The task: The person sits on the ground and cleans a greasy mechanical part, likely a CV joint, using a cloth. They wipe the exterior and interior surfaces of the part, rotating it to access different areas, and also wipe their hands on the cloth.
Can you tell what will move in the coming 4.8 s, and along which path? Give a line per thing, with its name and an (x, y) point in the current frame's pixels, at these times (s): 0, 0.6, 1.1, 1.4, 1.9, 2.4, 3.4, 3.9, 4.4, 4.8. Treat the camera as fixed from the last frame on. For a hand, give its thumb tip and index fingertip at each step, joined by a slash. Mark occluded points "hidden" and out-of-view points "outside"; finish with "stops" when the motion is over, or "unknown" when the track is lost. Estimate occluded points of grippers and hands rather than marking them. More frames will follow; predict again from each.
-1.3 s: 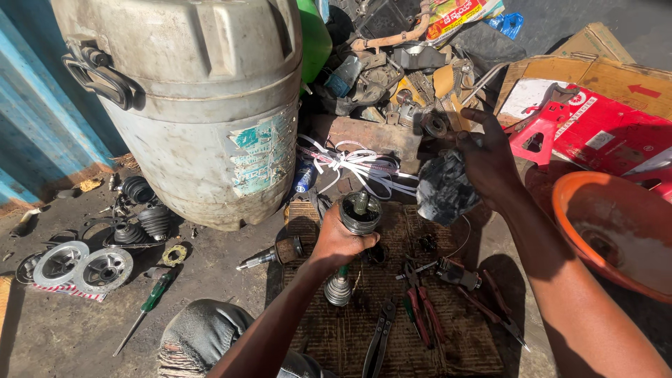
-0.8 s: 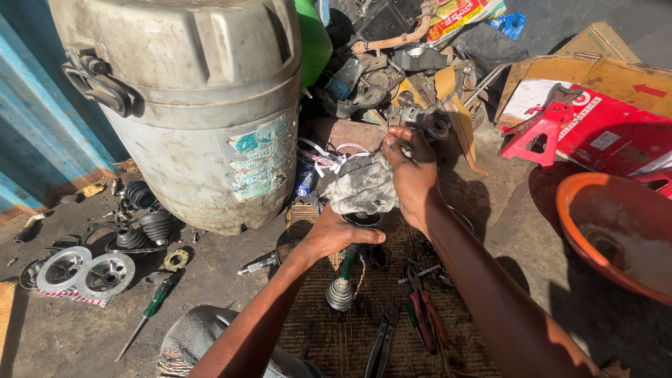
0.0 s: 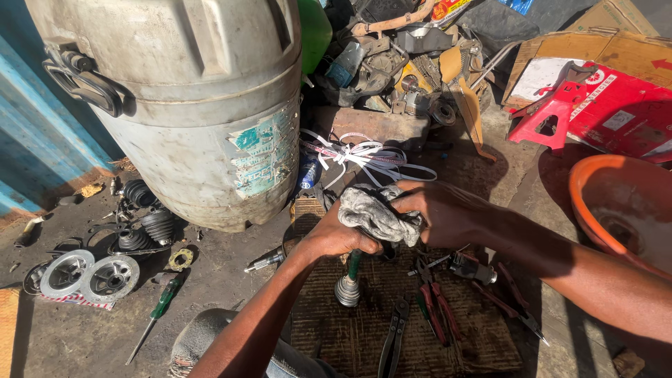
CV axle with green shaft and rubber boots: (356, 254) (351, 252) (354, 262) (361, 261) (375, 280) (368, 247) (361, 249) (363, 241) (364, 245) (362, 234)
greasy grey-white cloth: (376, 214) (367, 211) (379, 217) (390, 216) (404, 254) (382, 209) (382, 205) (384, 194) (383, 201) (377, 182)
left hand: (375, 249)/(369, 203) (372, 249)/(378, 215) (392, 249)/(393, 223) (413, 225)/(397, 208) (392, 277)/(404, 253) (401, 227)/(376, 199) (403, 218)/(351, 190) (398, 230)/(376, 186) (392, 241)/(371, 186) (392, 202)/(357, 197)
right hand: (419, 226)/(403, 208) (425, 233)/(393, 209) (399, 248)/(404, 241) (402, 238)/(422, 242) (427, 257)/(418, 246) (398, 212)/(405, 225) (389, 208)/(399, 211) (395, 193)/(409, 202) (393, 197)/(402, 198) (389, 184)/(393, 195)

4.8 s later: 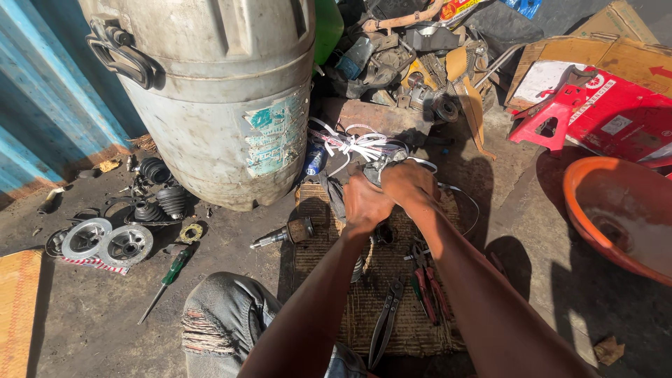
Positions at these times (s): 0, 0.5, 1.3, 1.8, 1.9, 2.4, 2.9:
CV axle with green shaft and rubber boots: (370, 212) (375, 218) (378, 205) (366, 221) (359, 225) (331, 222) (335, 219)
greasy grey-white cloth: (385, 165) (401, 176) (430, 172) (440, 177) (447, 179) (402, 192) (375, 200)
left hand: (398, 182)/(366, 178) (417, 192)/(388, 183) (402, 196)/(381, 182) (398, 219)/(386, 193) (391, 220)/(379, 195) (351, 214)/(342, 195) (355, 217)/(343, 201)
right hand: (396, 167)/(399, 179) (410, 183)/(415, 191) (458, 138)/(462, 153) (459, 163)/(452, 173) (456, 162)/(451, 170) (413, 162)/(415, 163) (368, 216)/(373, 202)

